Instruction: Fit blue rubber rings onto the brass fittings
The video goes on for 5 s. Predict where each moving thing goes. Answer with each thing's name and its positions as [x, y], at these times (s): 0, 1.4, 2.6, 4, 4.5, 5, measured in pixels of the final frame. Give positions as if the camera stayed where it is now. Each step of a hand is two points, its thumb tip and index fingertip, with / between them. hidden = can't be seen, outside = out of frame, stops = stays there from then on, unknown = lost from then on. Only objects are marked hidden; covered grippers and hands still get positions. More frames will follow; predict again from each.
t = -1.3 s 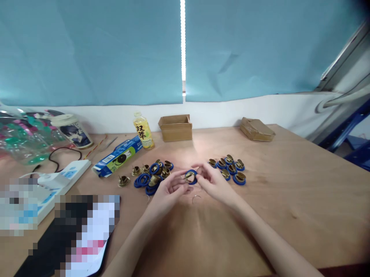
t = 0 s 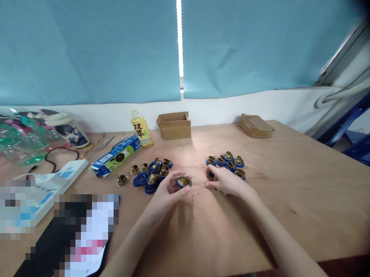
thin wire retaining clip: hidden [203, 173] [196, 171] [190, 178] [190, 180] [191, 182]
right hand: [207, 185]/[208, 178] [207, 184]/[203, 179] [195, 173]/[196, 178] [191, 177]/[190, 183] [192, 181]/[193, 186] [193, 182]/[195, 186]

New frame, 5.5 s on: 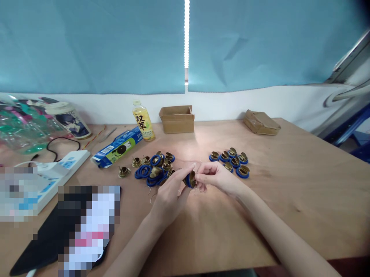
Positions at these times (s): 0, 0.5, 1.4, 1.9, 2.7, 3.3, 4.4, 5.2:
left hand: [189, 183]/[194, 168] [190, 184]/[199, 172] [189, 184]/[196, 174] [190, 185]/[187, 167] [189, 188]/[190, 176] [189, 189]/[191, 178] [191, 181]/[186, 167] [190, 179]/[186, 166]
right hand: [195, 178]/[199, 183] [194, 181]/[199, 185] [195, 177]/[195, 185] [193, 175]/[199, 185] [197, 179]/[201, 188] [193, 181]/[201, 190] [191, 174]/[193, 179] [190, 170]/[193, 168]

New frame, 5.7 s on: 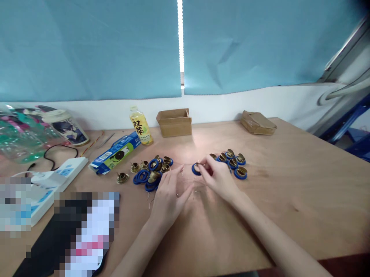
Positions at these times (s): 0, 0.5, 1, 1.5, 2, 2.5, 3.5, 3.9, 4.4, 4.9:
brass fitting with blue ring: [197, 168] [218, 181] [215, 181] [221, 181] [228, 180] stops
brass fitting: hidden hidden hidden hidden hidden hidden [178, 172] [184, 175] [193, 182] [194, 181]
blue rubber ring: hidden hidden hidden hidden hidden [153, 172] [196, 173] [195, 178] [199, 179] [198, 181]
left hand: [190, 184]/[185, 167] [193, 190]/[194, 193] [180, 180]/[182, 175] [160, 172]/[150, 165] [159, 171]/[157, 171] [161, 168]/[160, 166] [177, 174]/[175, 162] [186, 182]/[185, 167] [193, 188]/[195, 173] [194, 188]/[194, 173]
right hand: [200, 167]/[201, 171] [222, 175]/[225, 175] [217, 176]/[211, 172] [217, 171]/[211, 172] [204, 178]/[198, 181] [200, 178]/[193, 182] [193, 169]/[188, 173] [192, 167]/[186, 169] [197, 161]/[192, 169] [197, 163]/[188, 170]

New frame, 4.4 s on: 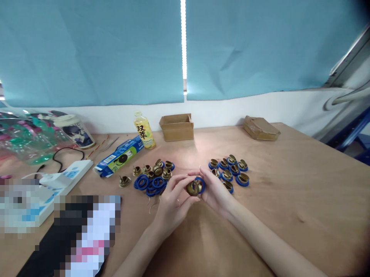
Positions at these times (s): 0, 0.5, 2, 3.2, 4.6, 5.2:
brass fitting: [194, 188] [194, 187] [189, 179] [186, 186] [192, 186] [189, 187]
blue rubber ring: [199, 185] [198, 186] [189, 176] [186, 184] [191, 183] [189, 185]
left hand: [194, 194]/[196, 179] [194, 194]/[195, 178] [183, 183]/[182, 170] [176, 186]/[179, 183] [187, 188]/[188, 180] [187, 189]/[186, 184]
right hand: [198, 167]/[193, 174] [198, 169]/[188, 176] [192, 177]/[192, 177] [189, 191]/[194, 193] [193, 181]/[194, 183] [192, 186]/[194, 186]

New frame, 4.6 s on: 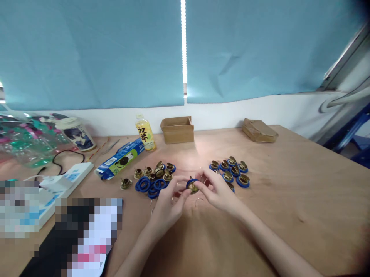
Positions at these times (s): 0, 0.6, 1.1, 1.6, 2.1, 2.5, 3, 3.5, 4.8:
brass fitting: [193, 187] [191, 189] [192, 188] [190, 185] [184, 179] [182, 184] [181, 181] [183, 185] [180, 187]
blue rubber ring: [193, 184] [191, 186] [191, 186] [190, 184] [184, 182] [183, 184] [184, 182] [183, 185] [180, 186]
left hand: [189, 189]/[189, 182] [189, 190]/[188, 186] [191, 188]/[187, 186] [186, 185]/[187, 182] [187, 181]/[182, 175] [188, 188]/[185, 178] [183, 181]/[181, 175] [180, 177]/[185, 180] [181, 178]/[184, 180]
right hand: [195, 182]/[196, 184] [194, 187]/[195, 188] [194, 181]/[195, 186] [196, 181]/[191, 184] [190, 187]/[186, 184] [203, 175]/[200, 172] [207, 184]/[206, 180] [199, 182]/[196, 179] [196, 185]/[199, 179]

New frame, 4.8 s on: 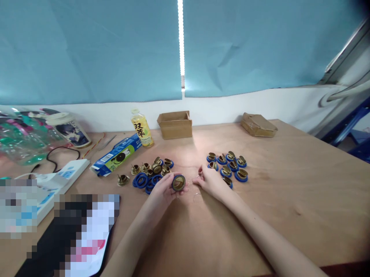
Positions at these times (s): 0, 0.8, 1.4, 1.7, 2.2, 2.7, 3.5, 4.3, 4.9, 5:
thin wire retaining clip: hidden hidden [195, 178] [196, 169] [188, 177] [187, 178] hidden hidden hidden hidden
left hand: [179, 175]/[182, 176] [180, 176]/[185, 177] [176, 171]/[181, 171] [179, 172]/[182, 170] [183, 177]/[186, 174] [185, 179]/[186, 173] [180, 178]/[183, 175] [180, 180]/[183, 184] [181, 180]/[183, 180] [180, 180]/[182, 179]
right hand: [195, 181]/[198, 174] [195, 181]/[198, 176] [196, 181]/[202, 182] [195, 166]/[200, 177] [189, 176]/[192, 183] [188, 175]/[194, 181] [183, 187]/[188, 193] [184, 192]/[179, 198] stops

